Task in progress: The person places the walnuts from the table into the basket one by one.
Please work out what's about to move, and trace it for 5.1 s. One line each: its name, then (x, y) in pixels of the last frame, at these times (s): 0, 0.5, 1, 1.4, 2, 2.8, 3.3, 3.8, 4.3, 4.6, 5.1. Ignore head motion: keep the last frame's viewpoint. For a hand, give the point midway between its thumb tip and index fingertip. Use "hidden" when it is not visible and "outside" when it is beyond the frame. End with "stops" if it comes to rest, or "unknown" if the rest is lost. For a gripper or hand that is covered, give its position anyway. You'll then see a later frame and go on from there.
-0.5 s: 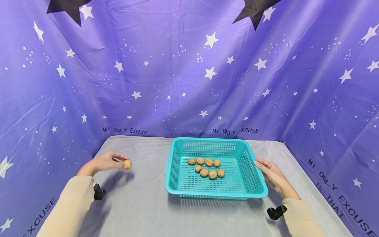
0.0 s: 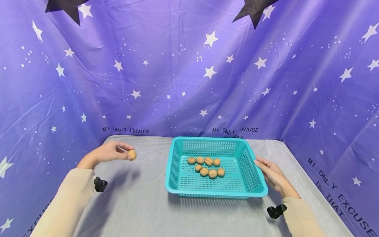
light brown walnut: (131, 155) (151, 149) (178, 151) (193, 154) (200, 165) (197, 175) stops
left hand: (134, 155) (153, 149) (181, 151) (197, 155) (204, 164) (201, 175) (200, 174) (201, 167) (196, 162) (190, 159) (169, 152)

